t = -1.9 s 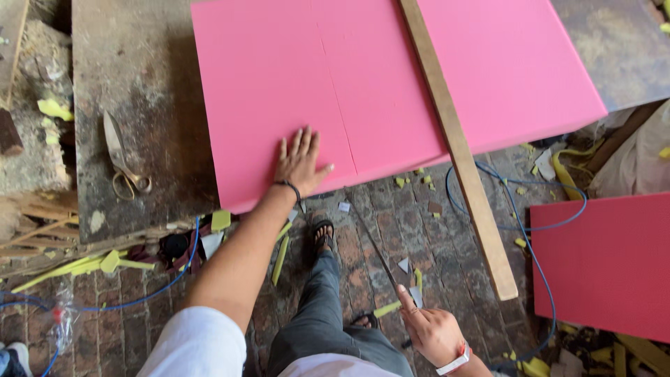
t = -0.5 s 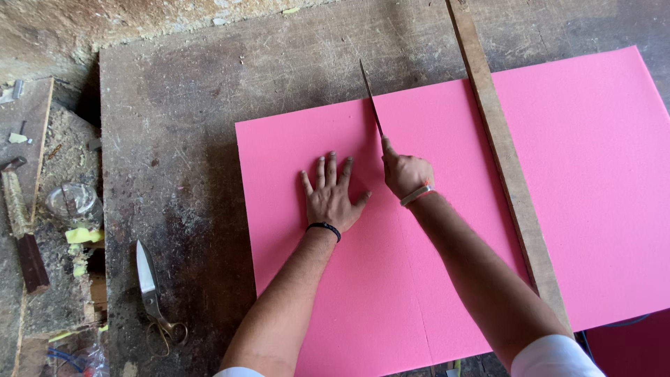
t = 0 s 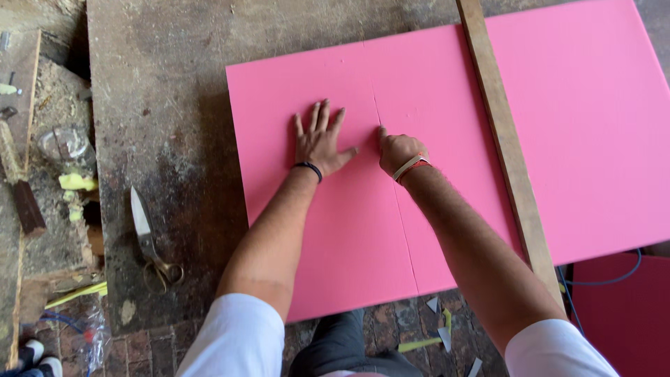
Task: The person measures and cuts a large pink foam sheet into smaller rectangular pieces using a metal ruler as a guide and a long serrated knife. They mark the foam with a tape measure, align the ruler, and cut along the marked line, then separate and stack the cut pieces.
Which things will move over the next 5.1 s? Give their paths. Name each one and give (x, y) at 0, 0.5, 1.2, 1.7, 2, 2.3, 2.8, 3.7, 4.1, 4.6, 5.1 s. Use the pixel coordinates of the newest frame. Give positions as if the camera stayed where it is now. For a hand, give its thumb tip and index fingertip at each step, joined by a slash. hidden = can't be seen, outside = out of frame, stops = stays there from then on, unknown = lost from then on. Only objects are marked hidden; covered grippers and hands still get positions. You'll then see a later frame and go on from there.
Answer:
long serrated knife: (379, 117) (400, 227) (436, 319) (434, 187) (426, 173) (411, 161) (380, 157) (407, 180) stops
narrow pink foam block: (314, 178) (314, 178) (321, 183) (273, 178) (264, 209) (230, 286) outside outside outside outside outside
left hand: (354, 150)/(339, 108) (360, 226)/(338, 191) (325, 248)/(318, 244) (236, 253)/(244, 243) (224, 284)/(223, 261) (223, 358)/(206, 342) outside outside outside outside outside
right hand: (391, 148)/(385, 128) (405, 243)/(401, 218) (447, 365)/(466, 341) (439, 225)/(443, 208) (436, 211)/(438, 204) (417, 195)/(419, 188) (377, 183)/(375, 170) outside/(443, 376) outside outside outside

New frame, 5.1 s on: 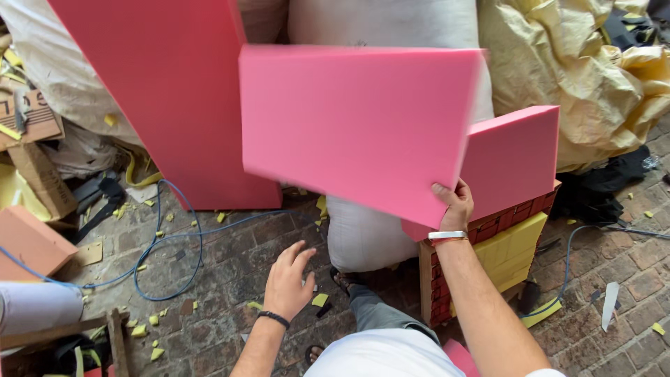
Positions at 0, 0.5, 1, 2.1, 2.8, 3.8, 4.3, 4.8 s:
narrow pink foam block: (358, 126) (444, 59) (431, 208) stops
left hand: (311, 273)/(311, 249) (307, 270)/(304, 254) (214, 295)/(191, 292) outside outside outside outside outside
right hand: (434, 183)/(444, 171) (411, 152)/(402, 165) (270, 210)/(272, 212) outside outside outside outside outside

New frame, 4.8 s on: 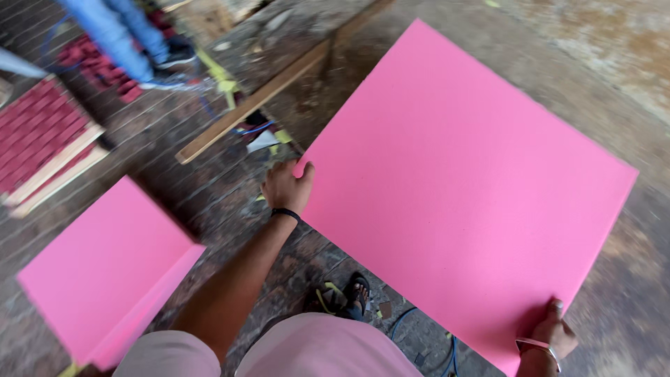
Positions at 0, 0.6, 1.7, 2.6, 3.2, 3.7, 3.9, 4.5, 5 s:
wide pink foam slab: (461, 194) (194, 138) (105, 254) stops
left hand: (310, 165)/(301, 163) outside/(10, 313) (102, 314)/(97, 317) (113, 252)/(97, 249) (15, 284)/(8, 281) (103, 219)/(103, 208) (154, 200)/(151, 189) (256, 175)/(262, 161) (360, 301)/(379, 299)
right hand: (558, 295)/(548, 309) (305, 125)/(312, 146) (140, 221)/(154, 214) (201, 180)/(201, 180) (131, 195)/(131, 196) (221, 182)/(221, 183) (262, 182)/(261, 182) (364, 201)/(363, 201) outside

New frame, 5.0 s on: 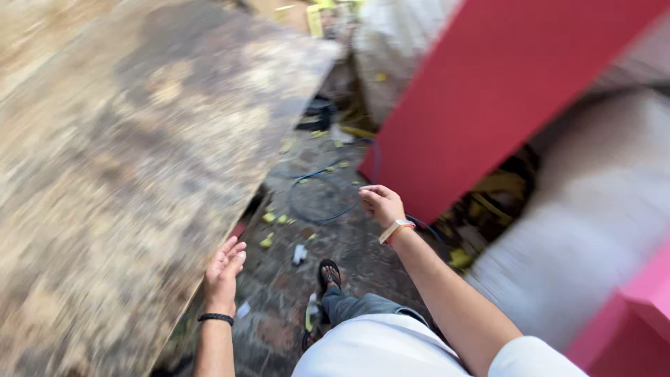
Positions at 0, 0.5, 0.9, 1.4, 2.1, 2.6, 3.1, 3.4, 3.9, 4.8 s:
long pink foam sheet: (502, 89) (502, 89) (502, 89) (528, 70) (558, 75) (450, 14) (255, 82) (162, 134) (138, 167) (137, 207)
left hand: (241, 254)/(236, 240) (349, 201)/(350, 189) (414, 116)/(410, 107) (444, 42)/(437, 31) (475, 9)/(464, 9) (390, 10)/(371, 8) (232, 176)/(227, 184) (216, 221)/(230, 224) (164, 255)/(170, 262) outside
right hand: (364, 192)/(362, 190) (520, 214)/(516, 211) (564, 119)/(560, 121) (606, 70)/(611, 84) (600, 98)/(599, 115) (604, 3)/(612, 4) outside outside (162, 196)/(134, 178) (76, 353)/(55, 356)

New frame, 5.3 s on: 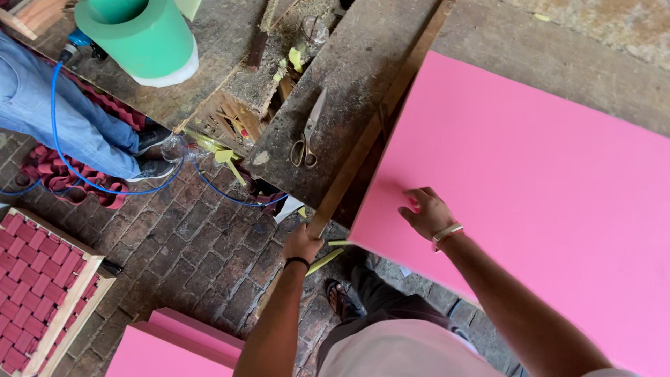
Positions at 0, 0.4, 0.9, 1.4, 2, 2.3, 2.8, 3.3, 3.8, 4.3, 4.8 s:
long serrated knife: (383, 120) (377, 118) (370, 115) (389, 119) (350, 157) (350, 180) (270, 193) (228, 240) (129, 297) (141, 276) (170, 284)
long wooden straightedge: (366, 141) (362, 133) (368, 125) (376, 137) (352, 113) stops
left hand: (323, 240)/(308, 227) (307, 246)/(294, 240) (297, 242)/(284, 232) (303, 240)/(296, 231) (315, 199)/(309, 184) (309, 233)/(309, 232) (263, 259)/(269, 258) (188, 290)/(202, 285) (106, 276)/(123, 260) (95, 263)/(109, 245) (112, 231)/(126, 213)
right hand: (398, 210)/(403, 193) (354, 127)/(383, 108) (364, 125)/(373, 116) (390, 122)/(397, 116) (391, 127)/(396, 130) (385, 138)/(386, 144) (266, 249)/(258, 247) (221, 279)/(217, 274) (153, 348)/(151, 343) (158, 327)/(155, 326) (197, 321)/(193, 323)

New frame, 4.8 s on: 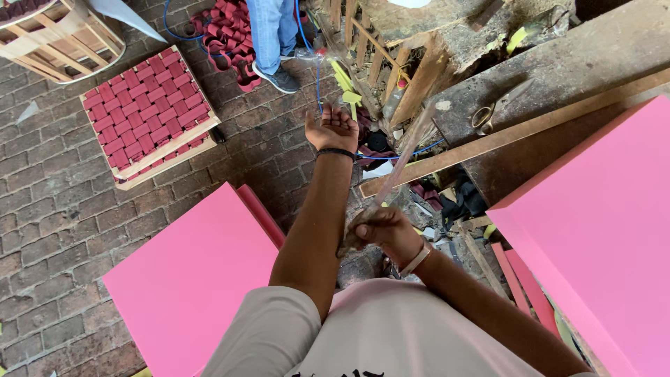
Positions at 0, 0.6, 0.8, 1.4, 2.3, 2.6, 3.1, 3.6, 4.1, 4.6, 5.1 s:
long serrated knife: (393, 178) (463, 172) (411, 172) (453, 170) (470, 178) (421, 164) (276, 183) (235, 180) (277, 159) (336, 153) (342, 154)
left hand: (306, 113)/(328, 105) (310, 111)/(332, 104) (308, 111)/(329, 104) (311, 116)/(333, 109) (319, 138)/(337, 136) (288, 154)/(304, 148) (106, 165)/(122, 129) outside (15, 65)/(57, 20) (172, 162)/(202, 137) (137, 113)/(173, 85)
right hand: (365, 220)/(358, 220) (380, 196)/(376, 194) (376, 204)/(370, 203) (378, 198)/(374, 198) (413, 194)/(410, 193) (398, 191)/(391, 186) (297, 208)/(287, 214) (257, 203)/(248, 210) (288, 187)/(279, 188) (341, 182)/(331, 182) (347, 180)/(336, 182)

